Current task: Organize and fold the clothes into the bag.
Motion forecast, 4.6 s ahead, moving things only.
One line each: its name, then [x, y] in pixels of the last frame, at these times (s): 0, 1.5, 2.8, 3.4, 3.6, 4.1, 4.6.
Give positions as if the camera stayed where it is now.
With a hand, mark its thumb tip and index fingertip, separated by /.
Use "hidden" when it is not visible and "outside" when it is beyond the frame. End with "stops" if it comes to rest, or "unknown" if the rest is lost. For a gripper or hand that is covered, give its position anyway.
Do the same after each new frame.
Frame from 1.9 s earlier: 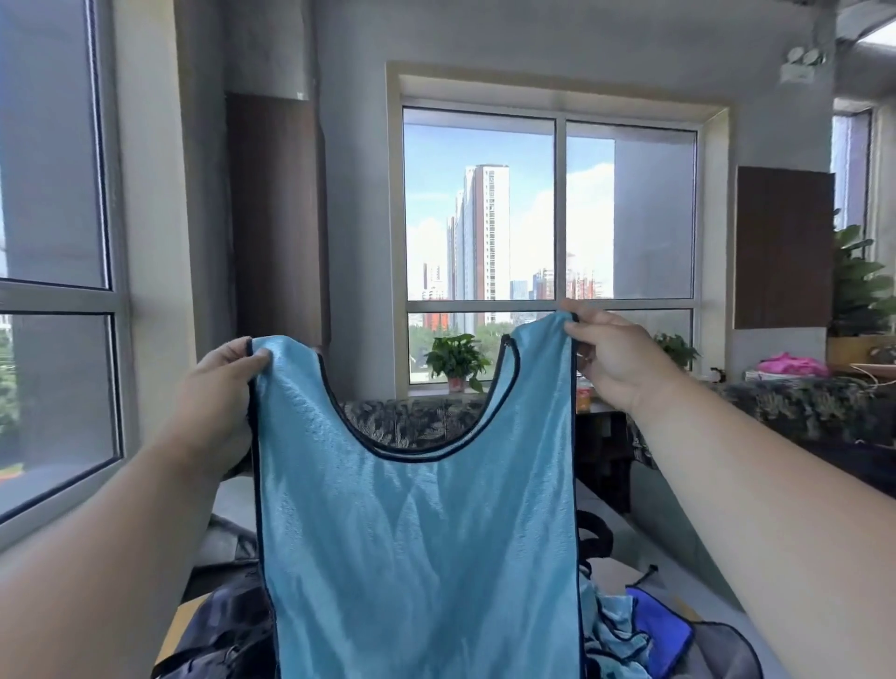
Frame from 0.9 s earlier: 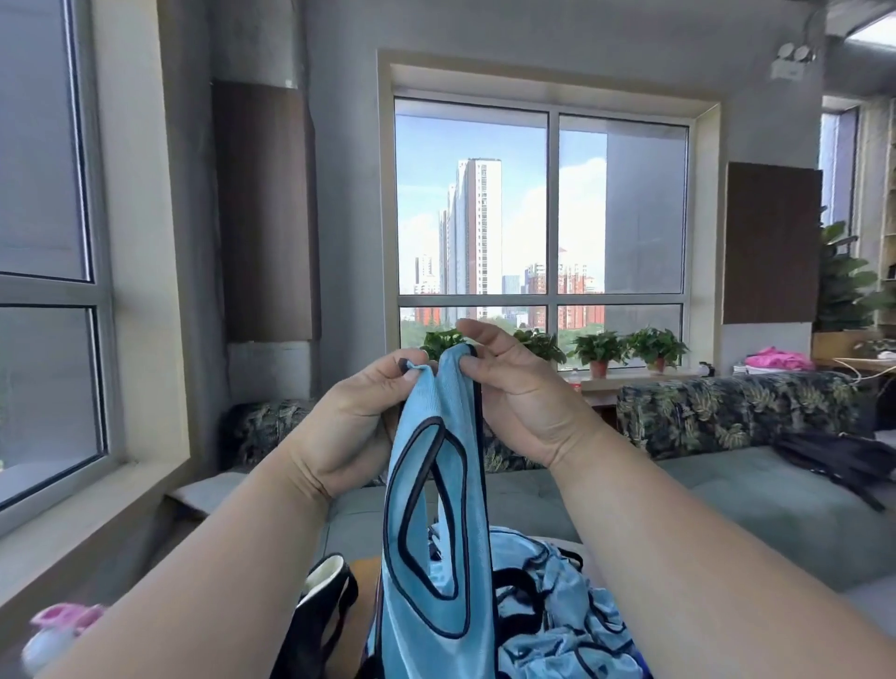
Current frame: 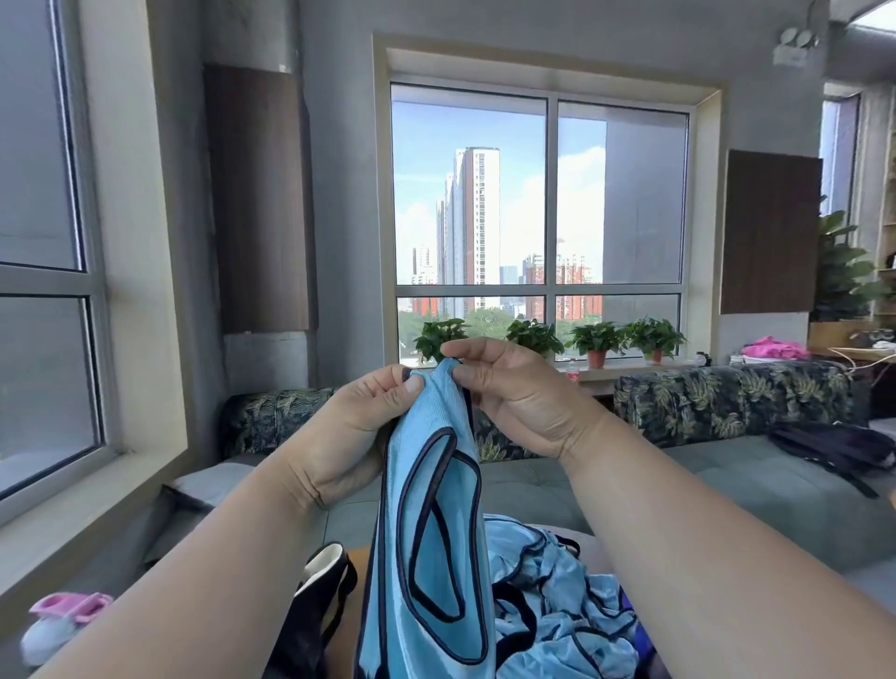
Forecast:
light blue sports bib with black trim: [427, 567] [422, 587] [427, 610] [430, 589] [431, 579] [419, 595] [436, 598]
left hand: [426, 383]/[432, 393] [418, 389]/[426, 393] [409, 417]/[401, 438] [399, 401]/[387, 412] [393, 386]/[406, 382] [391, 405]/[397, 396] [378, 433]/[400, 445]
right hand: [445, 376]/[440, 355] [445, 454]/[431, 457] [420, 464]/[429, 459] [452, 409]/[457, 445] [443, 389]/[443, 426] [445, 421]/[439, 438] [439, 418]/[433, 421]

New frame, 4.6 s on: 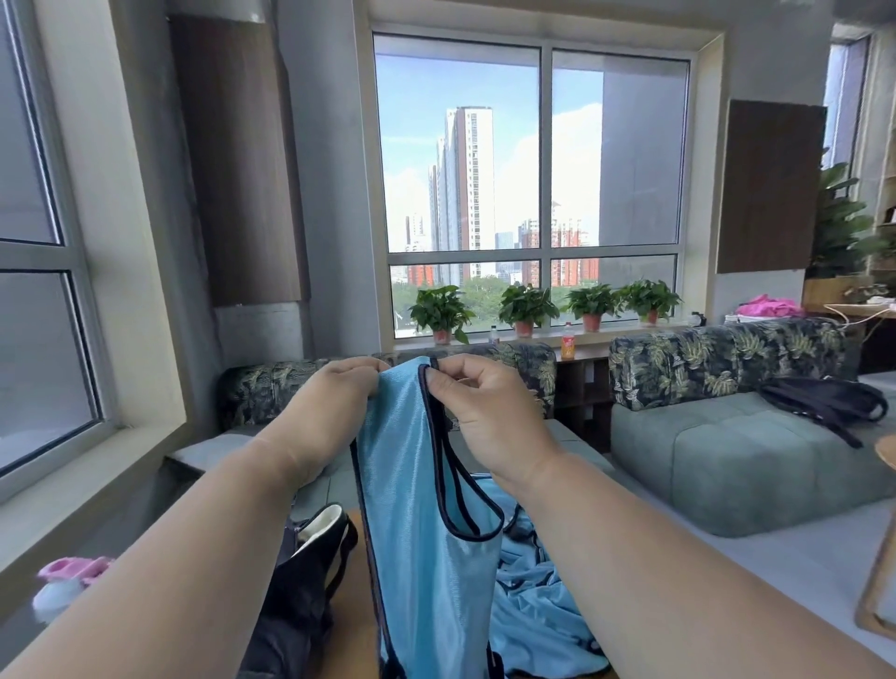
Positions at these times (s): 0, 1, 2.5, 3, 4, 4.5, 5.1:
light blue sports bib with black trim: [427, 546] [403, 547] [420, 486] [436, 456] [439, 472] [451, 505] [429, 522]
left hand: [365, 392]/[387, 402] [400, 370]/[395, 398] [311, 287]/[300, 311] [315, 229]/[304, 250] [328, 246]/[322, 270] [337, 338]/[351, 353] [360, 480]/[425, 522]
right hand: [425, 374]/[420, 377] [434, 514]/[415, 485] [461, 367]/[494, 375] [473, 324]/[506, 337] [457, 388]/[454, 357] [439, 392]/[446, 370] [421, 411]/[420, 387]

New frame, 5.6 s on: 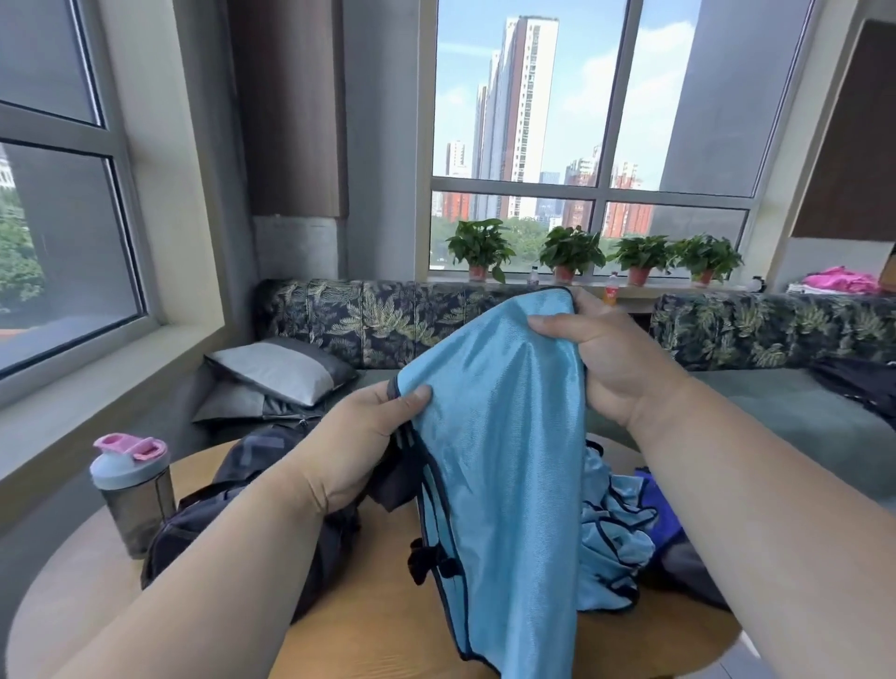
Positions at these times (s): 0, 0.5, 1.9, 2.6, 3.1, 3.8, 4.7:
light blue sports bib with black trim: [501, 455] [471, 503] [491, 517] [501, 521] [501, 527] [510, 526] [497, 530]
left hand: [428, 394]/[443, 395] [428, 401]/[446, 406] [440, 486]/[443, 524] [454, 473]/[470, 470] [434, 458]/[402, 463] [467, 476]/[464, 498] [414, 431]/[415, 426]
right hand: [529, 321]/[528, 301] [529, 433]/[499, 431] [498, 402]/[468, 417] [516, 399]/[485, 416] [523, 413]/[499, 421] [525, 413]/[500, 423] [524, 438]/[495, 442]

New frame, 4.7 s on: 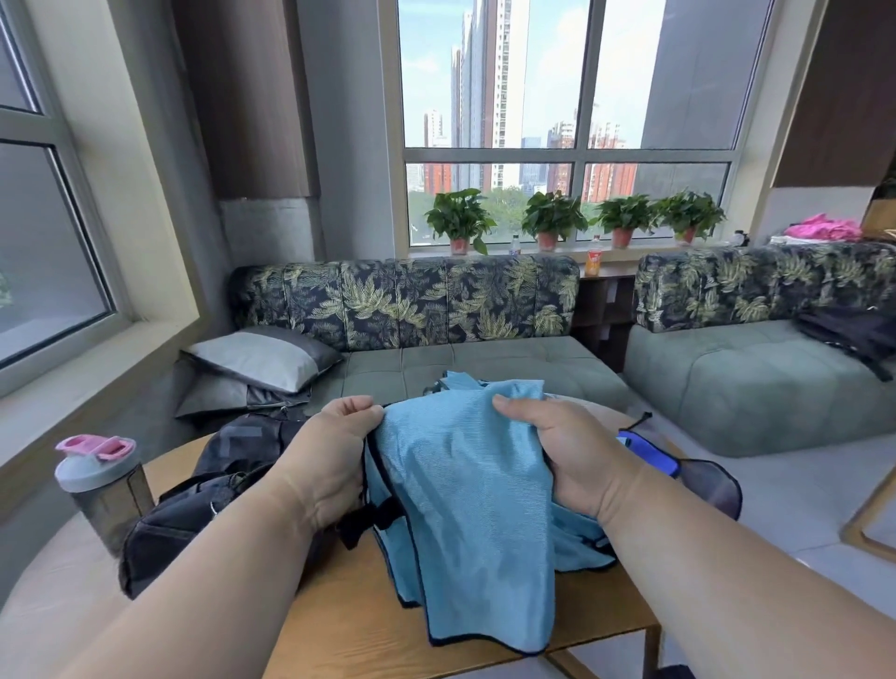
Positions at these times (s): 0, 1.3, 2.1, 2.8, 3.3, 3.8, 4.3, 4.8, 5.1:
light blue sports bib with black trim: [469, 504] [406, 398] [395, 579] [381, 618] [387, 629] [390, 634] [397, 587] [426, 575] [420, 576]
left hand: [380, 411]/[382, 406] [356, 335]/[356, 321] [316, 678]/[337, 617] outside outside outside [335, 544]/[336, 540] [394, 589]/[381, 552] [391, 609]/[360, 622]
right hand: [491, 410]/[463, 417] [439, 317]/[434, 322] [450, 628]/[452, 650] [451, 661]/[459, 640] outside [453, 678]/outside [455, 542]/[460, 557] [473, 552]/[477, 548] [463, 577]/[487, 598]

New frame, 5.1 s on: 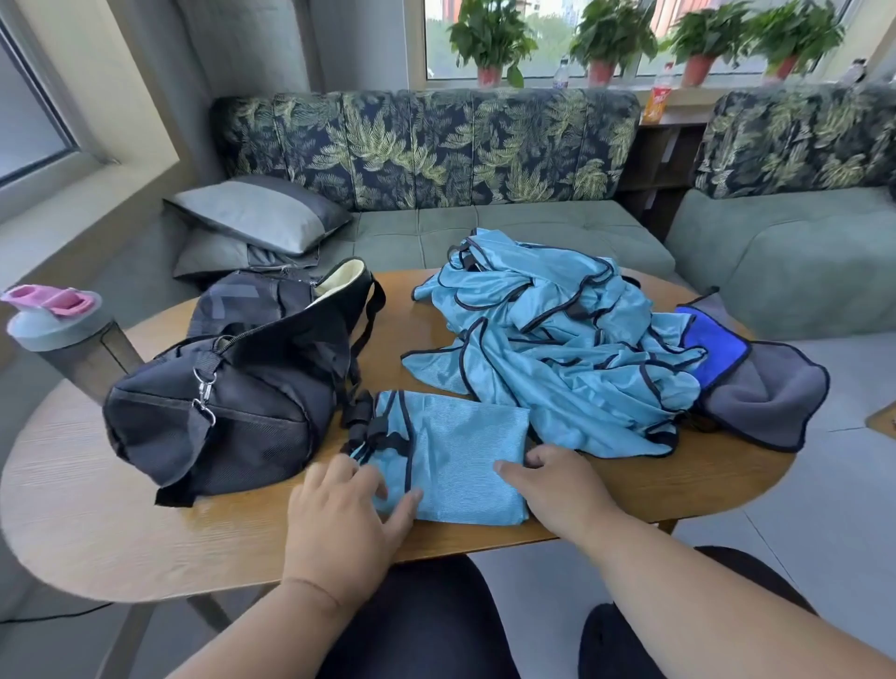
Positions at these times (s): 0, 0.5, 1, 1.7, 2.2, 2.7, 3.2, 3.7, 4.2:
light blue sports bib with black trim: [448, 458] [452, 451] [455, 453] [443, 434] [447, 446] [407, 459] [414, 466] [426, 476] [429, 477]
left hand: [416, 491]/[381, 500] [373, 469]/[377, 483] [415, 488]/[371, 455] [434, 494]/[420, 423] [423, 482]/[419, 482] [389, 495]/[394, 489] [385, 488]/[399, 488] [374, 427]/[361, 407] [377, 405]/[375, 405]
right hand: [497, 460]/[524, 483] [495, 467]/[492, 465] [494, 451]/[493, 443] [468, 382]/[478, 361] [468, 326]/[475, 316] [436, 376]/[442, 379] [440, 455]/[449, 448] [455, 421]/[474, 408] [445, 402]/[459, 412]

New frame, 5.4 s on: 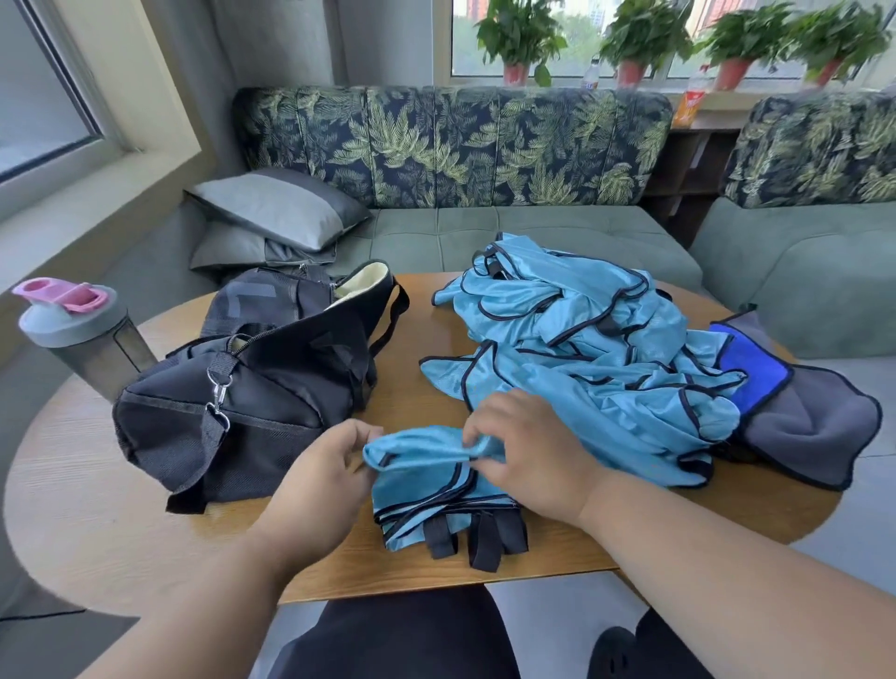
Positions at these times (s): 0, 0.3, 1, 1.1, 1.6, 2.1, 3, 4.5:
light blue sports bib with black trim: [441, 487] [441, 510] [449, 519] [449, 520] [424, 479] [376, 389] [414, 372] [413, 387]
black duffel bag: [249, 385] [249, 385] [249, 385] [249, 385] [249, 385] [249, 385] [270, 376] [314, 458]
left hand: [386, 462]/[385, 452] [377, 527]/[388, 518] [426, 541]/[410, 512] [420, 549]/[420, 524] [387, 492]/[397, 462] [331, 414]/[346, 380] [305, 398]/[307, 370] [263, 364]/[259, 373]
right hand: [471, 464]/[469, 451] [502, 508]/[488, 505] [488, 527]/[508, 537] [489, 528]/[503, 533] [473, 480]/[499, 440] [432, 373]/[349, 414] [421, 379]/[407, 356] [425, 388]/[408, 379]

